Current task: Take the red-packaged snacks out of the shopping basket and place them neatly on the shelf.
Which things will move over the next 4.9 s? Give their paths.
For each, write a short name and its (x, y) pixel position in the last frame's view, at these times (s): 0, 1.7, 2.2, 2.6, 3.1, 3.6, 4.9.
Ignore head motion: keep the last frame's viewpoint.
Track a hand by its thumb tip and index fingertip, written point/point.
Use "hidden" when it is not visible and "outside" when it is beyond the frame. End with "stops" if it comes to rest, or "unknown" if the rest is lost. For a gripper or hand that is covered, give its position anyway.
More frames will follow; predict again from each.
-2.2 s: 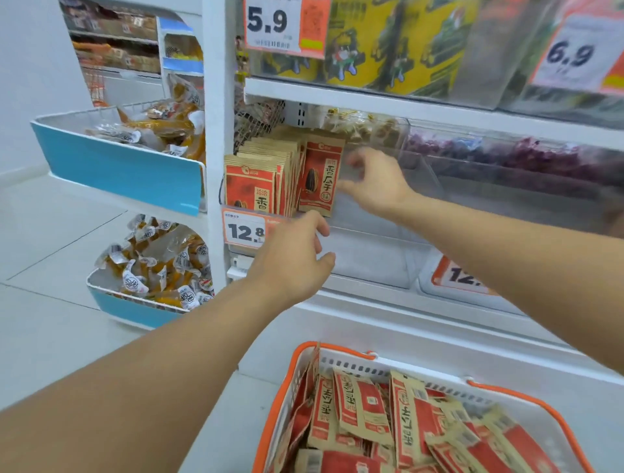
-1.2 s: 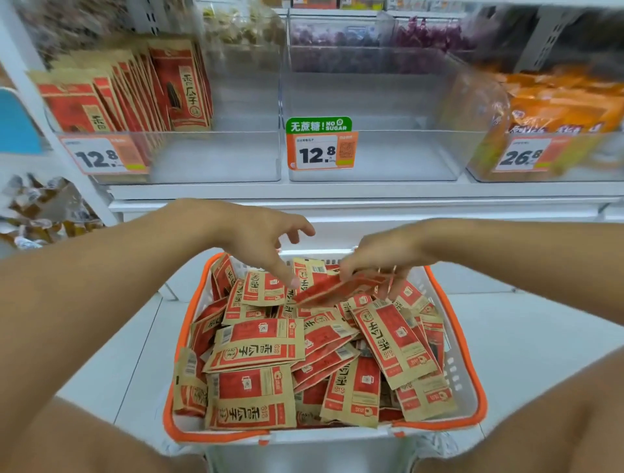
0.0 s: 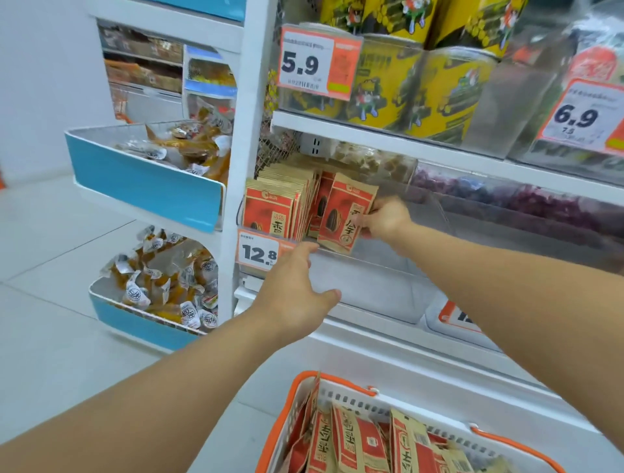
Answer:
red sunflower seed packet: hidden outside (524, 405) (458, 275) (338, 214) (328, 212) (334, 209)
left hand: (341, 287)/(317, 240) outside outside/(493, 424) (441, 329)/(429, 292) (340, 294)/(319, 256) (343, 296)/(325, 259) outside
right hand: (351, 223)/(354, 219) outside (566, 345)/(548, 368) (455, 298)/(441, 291) (341, 226)/(345, 225) (332, 224)/(341, 223) outside

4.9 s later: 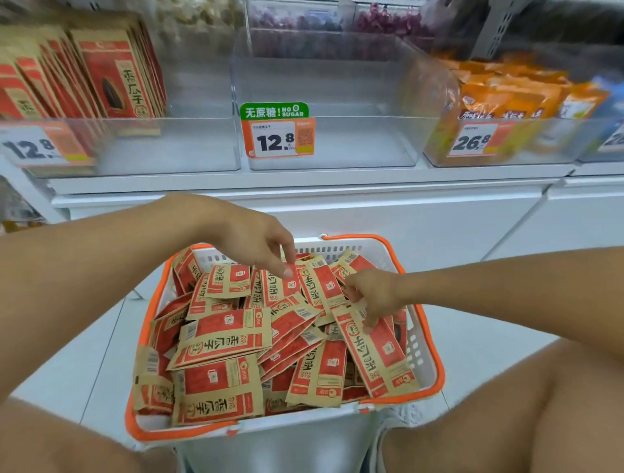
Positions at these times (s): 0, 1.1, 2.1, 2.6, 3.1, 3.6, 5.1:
red sunflower seed packet: (375, 346) (191, 96) (120, 84) (126, 123) (126, 123) (126, 123) (104, 76)
red sunflower seed packet: (353, 268) (353, 268) (353, 268) (353, 268) (360, 266) (368, 263) (23, 95)
left hand: (297, 275)/(297, 265) (199, 163)/(203, 139) (105, 147)/(73, 125) (182, 182)/(172, 174) (269, 271)/(266, 265) (275, 262)/(274, 243) (34, 127)/(36, 129)
right hand: (364, 327)/(354, 297) (210, 101)/(230, 89) (113, 79)/(133, 79) (184, 155)/(199, 137) unknown

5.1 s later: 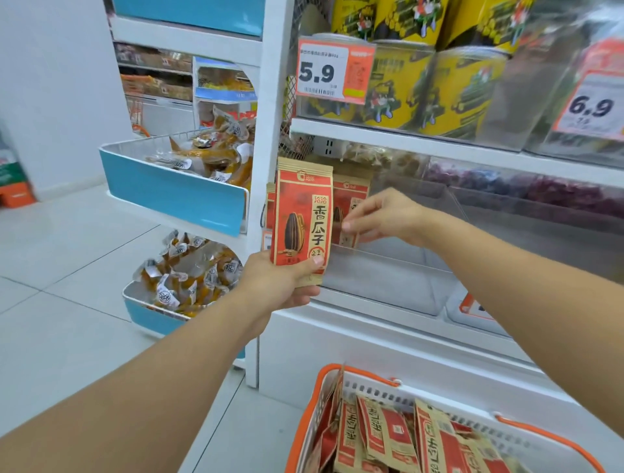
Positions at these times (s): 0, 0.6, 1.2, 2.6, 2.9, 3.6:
red sunflower seed packet: (348, 210) (361, 211) (339, 205) hidden hidden hidden
red sunflower seed packet: (303, 219) (329, 229) (369, 200) (352, 224) stops
red sunflower seed packet: outside outside outside outside outside (559, 348)
left hand: (323, 254)/(313, 251) (354, 260)/(343, 260) (328, 249)/(321, 240) outside/(485, 468) outside/(496, 469) (567, 410)/(533, 400)
right hand: (343, 230)/(345, 225) (363, 179)/(377, 189) (377, 214)/(372, 207) outside outside (610, 374)/(586, 355)

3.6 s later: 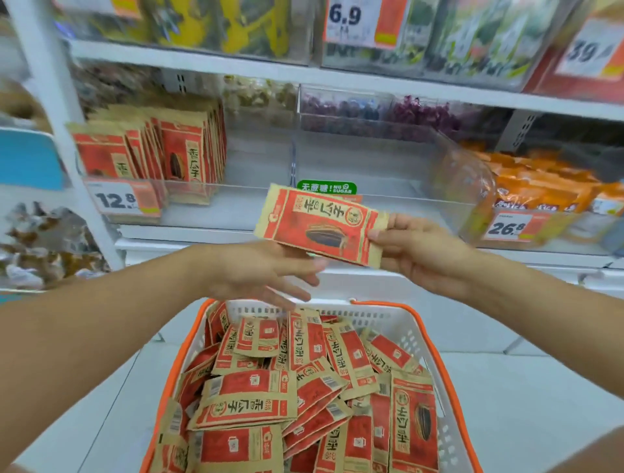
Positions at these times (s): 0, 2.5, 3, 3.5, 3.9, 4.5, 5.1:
red sunflower seed packet: (324, 226) (179, 161) (179, 161) (179, 161) (179, 161) hidden hidden
red sunflower seed packet: (414, 421) hidden (359, 225) (286, 201) (186, 125) (175, 167) (175, 166)
left hand: (324, 269)/(324, 272) (371, 345)/(364, 341) (335, 305)/(318, 306) (272, 212)/(277, 192) (164, 196)/(148, 183) (151, 204)/(138, 193) (228, 314)/(225, 311)

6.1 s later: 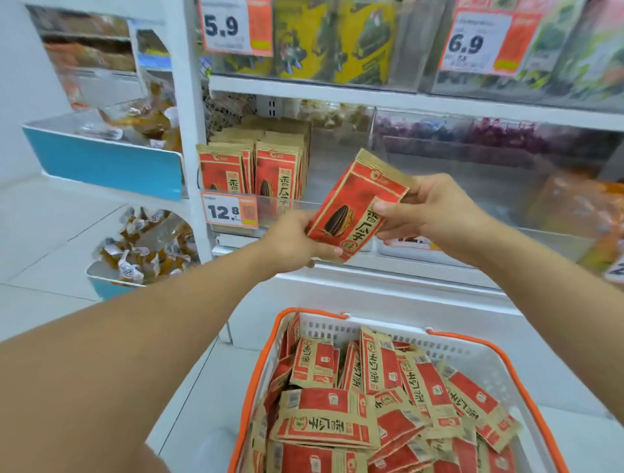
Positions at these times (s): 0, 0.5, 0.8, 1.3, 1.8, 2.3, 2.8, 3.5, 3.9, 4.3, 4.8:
red sunflower seed packet: (359, 205) (279, 182) (272, 189) (270, 194) (270, 194) (270, 194) (270, 194) hidden hidden hidden hidden
red sunflower seed packet: (325, 414) (325, 414) (325, 414) (325, 414) (324, 405) (358, 265) (285, 136) (277, 196) (268, 188) stops
left hand: (341, 251)/(342, 232) (264, 227)/(243, 213) (264, 232)/(246, 217) (290, 320)/(284, 307) (334, 341)/(326, 322) (358, 291)/(358, 283) (268, 220)/(246, 190) (265, 233)/(252, 196) (281, 230)/(271, 177) (288, 224)/(280, 180) (289, 211)/(282, 173)
right hand: (375, 207)/(368, 201) (290, 170)/(289, 169) (278, 185)/(285, 182) (304, 294)/(317, 289) (352, 441)/(342, 393) (400, 255)/(382, 261) (303, 117)/(312, 134) (280, 176)/(293, 182) (294, 109)/(256, 170) (322, 125)/(294, 159) (316, 129)/(287, 161)

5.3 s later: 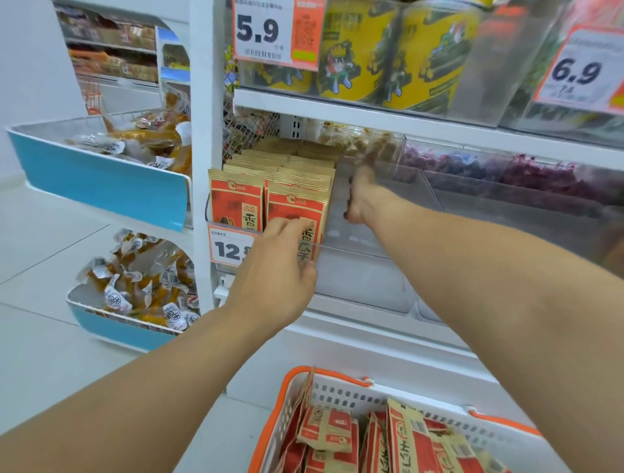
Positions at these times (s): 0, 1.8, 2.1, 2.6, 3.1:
red sunflower seed packet: hidden outside (539, 372) (402, 196) (350, 188)
left hand: (310, 260)/(312, 217) outside/(421, 412) (479, 401)/(471, 370) (346, 285)/(333, 224) (319, 257)/(309, 214)
right hand: (370, 156)/(341, 183) (503, 421)/(502, 425) (549, 353)/(538, 334) (424, 196)/(410, 191) (366, 184)/(367, 175)

